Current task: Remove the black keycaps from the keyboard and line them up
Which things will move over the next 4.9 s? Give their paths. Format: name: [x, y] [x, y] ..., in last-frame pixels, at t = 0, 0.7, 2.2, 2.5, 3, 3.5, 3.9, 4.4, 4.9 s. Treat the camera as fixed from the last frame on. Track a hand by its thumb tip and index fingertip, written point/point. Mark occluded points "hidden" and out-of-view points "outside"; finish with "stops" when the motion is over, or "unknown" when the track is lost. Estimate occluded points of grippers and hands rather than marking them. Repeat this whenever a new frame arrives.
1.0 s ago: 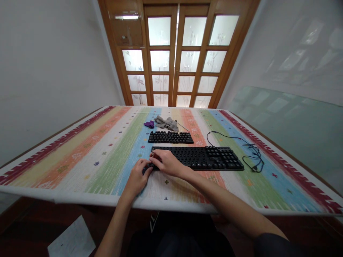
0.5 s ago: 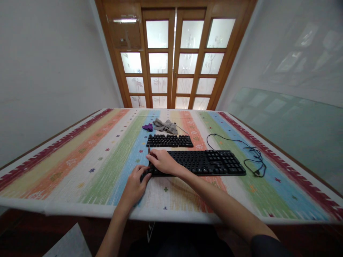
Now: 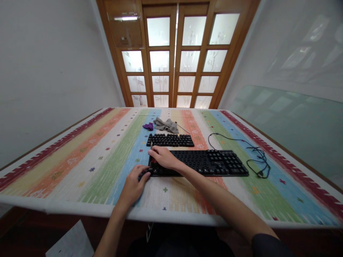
wire keycap puller: [151, 150] [160, 143] [170, 126] [170, 126] [164, 130] [158, 144] [159, 150] [165, 154] [165, 154]
small black keycap: [151, 171] [153, 153] [145, 148] [147, 147] stops
left hand: [149, 172]/[150, 169] [151, 158]/[151, 158] [144, 149]/[143, 149] [146, 148]/[145, 149] [147, 149]/[146, 150] [147, 148]/[146, 149] [147, 149]/[146, 149] [145, 148]/[145, 149] [153, 154]/[155, 152]
right hand: [148, 151]/[152, 158] [157, 144]/[156, 148] [166, 124]/[166, 129] [166, 124]/[165, 128] [161, 132]/[163, 138] [155, 149]/[161, 153] [156, 156]/[158, 160] [162, 159]/[159, 162] [162, 160]/[160, 164]

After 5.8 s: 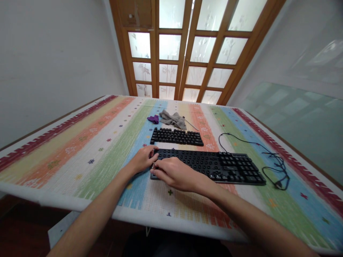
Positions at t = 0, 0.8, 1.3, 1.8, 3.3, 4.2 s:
wire keycap puller: [154, 166] [162, 153] [175, 144] [179, 145] [183, 154] [181, 156]
small black keycap: [160, 172] [160, 174] [167, 156] [166, 155] [156, 142] [155, 142]
left hand: [157, 154]/[159, 151] [159, 154]/[159, 152] [161, 155]/[162, 150] [164, 164]/[165, 154] [158, 144]/[159, 143] [157, 144]/[159, 142]
right hand: [151, 173]/[154, 176] [159, 155]/[163, 163] [172, 144]/[170, 149] [176, 145]/[171, 149] [179, 158]/[175, 162] [178, 160]/[174, 164]

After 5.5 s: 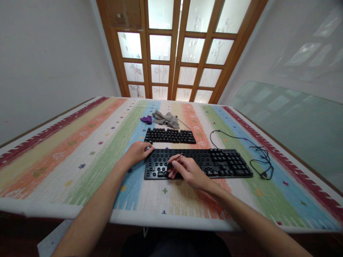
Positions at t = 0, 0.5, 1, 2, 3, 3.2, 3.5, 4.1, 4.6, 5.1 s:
wire keycap puller: [176, 158] [159, 163] [164, 150] [185, 149] [188, 148] stops
small black keycap: [160, 174] [160, 174] [161, 172] [165, 158] [154, 142] stops
left hand: [153, 149]/[153, 151] [153, 148]/[152, 151] [154, 149]/[153, 152] [169, 163]/[168, 158] [156, 145]/[157, 142] [156, 145]/[157, 142] [156, 145]/[156, 142] [152, 145]/[152, 142] [152, 144]/[152, 142] [150, 145]/[150, 140]
right hand: [172, 162]/[169, 166] [156, 169]/[157, 172] [160, 153]/[163, 159] [182, 151]/[178, 154] [185, 149]/[181, 151] stops

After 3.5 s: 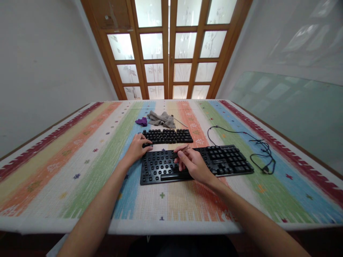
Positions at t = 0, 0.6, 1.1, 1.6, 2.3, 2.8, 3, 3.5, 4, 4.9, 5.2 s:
wire keycap puller: [182, 149] [182, 149] [181, 149] [182, 150] [182, 150] [182, 150] [181, 150] [194, 147] [193, 166] [185, 183] [184, 182]
left hand: [152, 148]/[152, 144] [148, 147]/[148, 144] [147, 147]/[147, 145] [146, 148]/[146, 142] [147, 147]/[147, 145] [147, 147]/[147, 145] [147, 147]/[146, 145] [144, 148]/[143, 144] [163, 161]/[163, 161] [168, 178]/[169, 175] [169, 178]/[169, 176]

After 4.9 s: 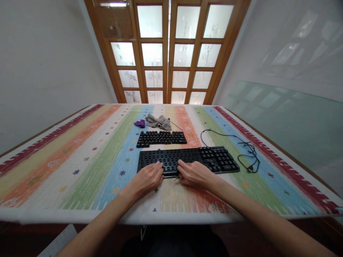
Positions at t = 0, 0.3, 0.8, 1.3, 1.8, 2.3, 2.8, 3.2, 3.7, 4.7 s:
wire keycap puller: [177, 179] [177, 179] [177, 178] [177, 179] [178, 163] [174, 146] [167, 142] [166, 141] [167, 144] [165, 145]
long black spacebar keycap: [170, 173] [171, 174] [170, 174] [171, 173] [168, 155] [162, 145] [156, 142] [155, 141] [159, 146] [158, 146]
left hand: [162, 174]/[163, 172] [162, 174]/[163, 172] [162, 175]/[162, 173] [161, 173]/[161, 174] [160, 160]/[162, 161] [157, 142]/[156, 143] [151, 141]/[149, 138] [147, 136]/[146, 134] [133, 131]/[138, 134] [137, 134]/[143, 137]
right hand: [181, 175]/[183, 173] [181, 174]/[182, 171] [180, 175]/[180, 170] [180, 175]/[180, 170] [177, 161]/[176, 158] [169, 148]/[169, 146] [163, 144]/[166, 145] [163, 145]/[164, 143] [166, 147]/[168, 146] [163, 147]/[166, 146]

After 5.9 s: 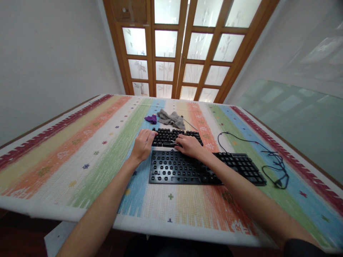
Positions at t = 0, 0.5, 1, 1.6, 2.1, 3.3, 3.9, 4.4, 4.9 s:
wire keycap puller: [178, 144] [191, 138] [219, 150] [232, 169] [225, 171] [211, 164] [213, 176] [215, 163] [214, 170]
left hand: [153, 133]/[159, 136] [159, 137]/[160, 140] [170, 146]/[171, 147] [203, 182]/[204, 177] [205, 185]/[205, 176] [205, 183]/[207, 176] [208, 184]/[207, 179] [206, 183]/[204, 179] [205, 183]/[208, 178]
right hand: [176, 147]/[177, 146] [187, 141]/[188, 143] [215, 154]/[207, 153] [228, 173]/[219, 173] [221, 175]/[213, 175] [209, 171]/[209, 175] [215, 180]/[208, 180] [211, 166]/[209, 171] [210, 174]/[208, 176]

